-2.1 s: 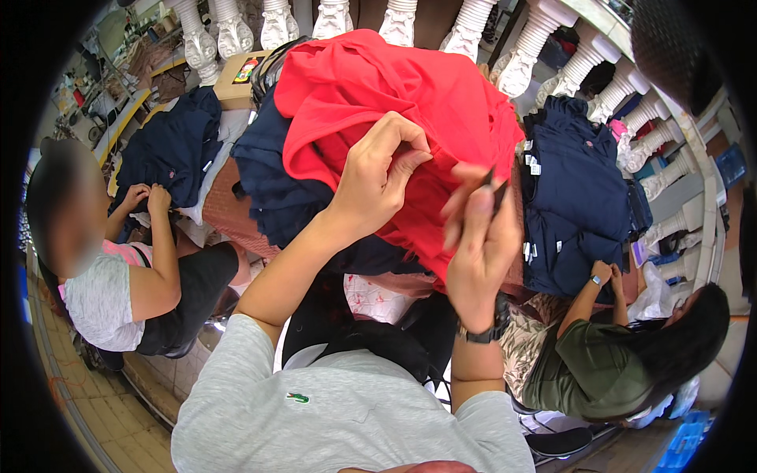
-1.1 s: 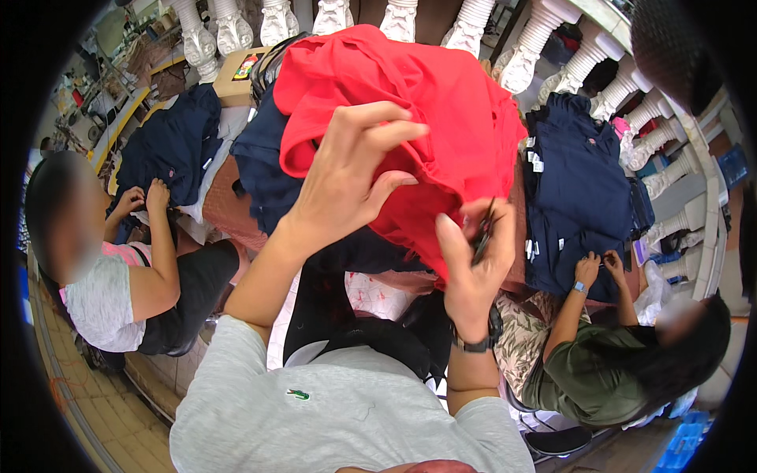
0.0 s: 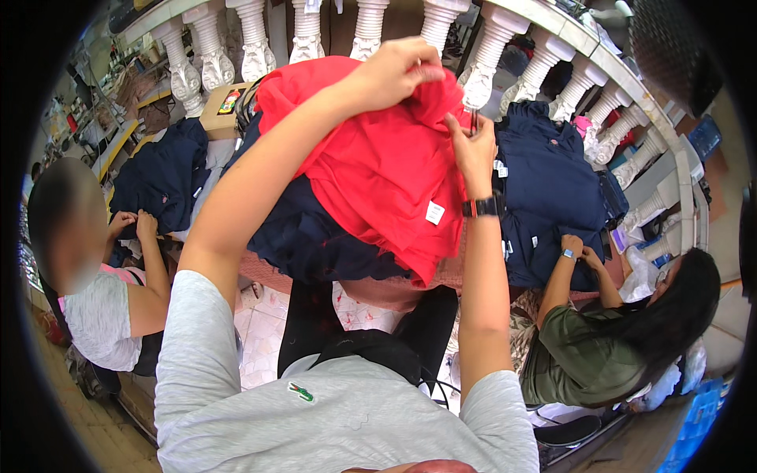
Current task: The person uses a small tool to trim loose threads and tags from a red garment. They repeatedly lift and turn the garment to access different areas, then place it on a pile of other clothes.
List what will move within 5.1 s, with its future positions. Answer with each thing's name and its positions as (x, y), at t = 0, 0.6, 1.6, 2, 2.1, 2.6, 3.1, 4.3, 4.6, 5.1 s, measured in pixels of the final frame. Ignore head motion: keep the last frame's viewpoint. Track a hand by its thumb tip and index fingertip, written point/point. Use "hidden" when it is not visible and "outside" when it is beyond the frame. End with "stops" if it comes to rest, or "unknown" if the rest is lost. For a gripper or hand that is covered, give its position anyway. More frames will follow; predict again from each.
red T-shirt: (373, 136) (340, 82) (356, 128) (340, 49) (348, 85) (338, 121) (342, 110) (330, 136) stops
black thread snips: (474, 122) hidden hidden hidden hidden (473, 180) (423, 162) (357, 231) (348, 229) (345, 230)
left hand: (434, 73)/(428, 69) (183, 25)/(194, 23) (342, 64)/(328, 53) outside (289, 80)/(293, 23) (357, 180)/(358, 163) (381, 151)/(375, 136) (327, 211)/(321, 209) (325, 220)/(320, 219) (323, 222)/(320, 225)
right hand: (452, 119)/(466, 118) (488, 35)/(491, 34) (450, 95)/(453, 94) outside (472, 39)/(485, 37) (440, 167)/(452, 149) (408, 149)/(413, 139) (359, 204)/(338, 233) (355, 201)/(339, 239) (347, 205)/(340, 241)

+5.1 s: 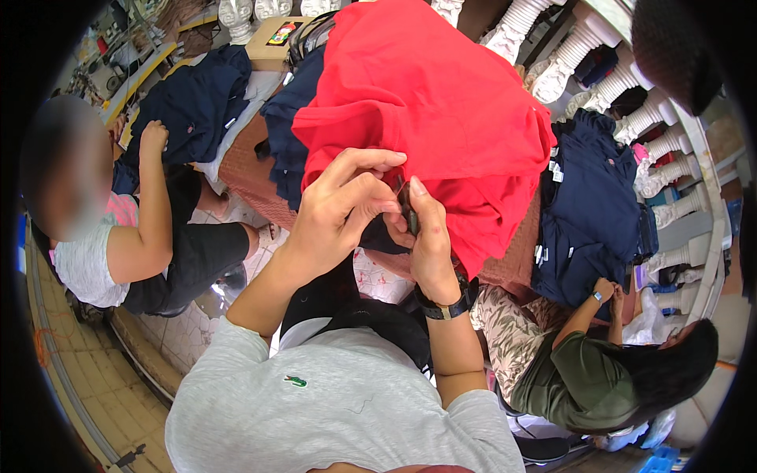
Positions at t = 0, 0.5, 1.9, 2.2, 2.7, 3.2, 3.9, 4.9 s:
red T-shirt: (426, 101) (416, 102) (417, 111) stops
black thread snips: (408, 208) (423, 227) (457, 205) (415, 229) (395, 218) (405, 220) (444, 198) (384, 220)
left hand: (387, 196)/(382, 197) (373, 193)/(367, 172) (391, 180)/(383, 175) (383, 182)/(376, 180) (383, 194)/(376, 190) (373, 189)/(366, 187) (385, 180)/(376, 174) (374, 199)/(368, 200)
right hand: (417, 180)/(398, 219) (440, 184)/(410, 217) (439, 178)/(413, 206) (420, 193)/(396, 223) (402, 191)/(387, 236) (417, 187)/(406, 238) (422, 174)/(402, 197) (396, 201)/(378, 238)

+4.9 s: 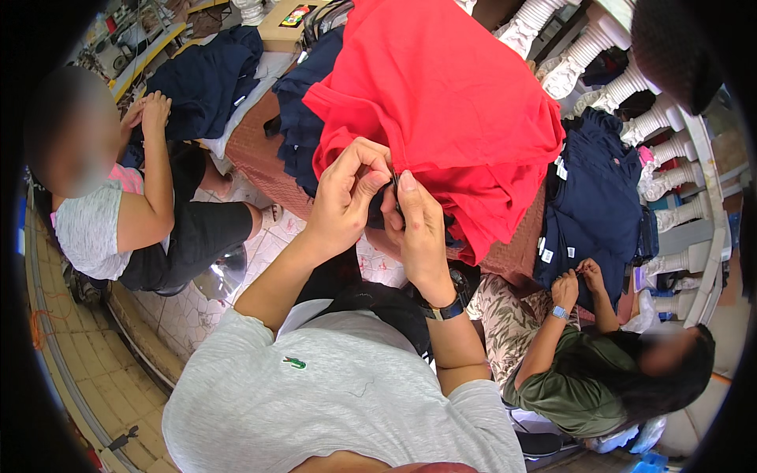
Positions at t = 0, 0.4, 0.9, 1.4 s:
black thread snips: (396, 195) (395, 198) (406, 208) (388, 197)
left hand: (388, 173)/(381, 175) (390, 174)/(380, 175) (395, 170)/(391, 161) (383, 168)/(378, 171)
right hand: (410, 176)/(389, 213) (405, 173)/(388, 212) (416, 191)/(392, 218) (395, 181)/(378, 199)

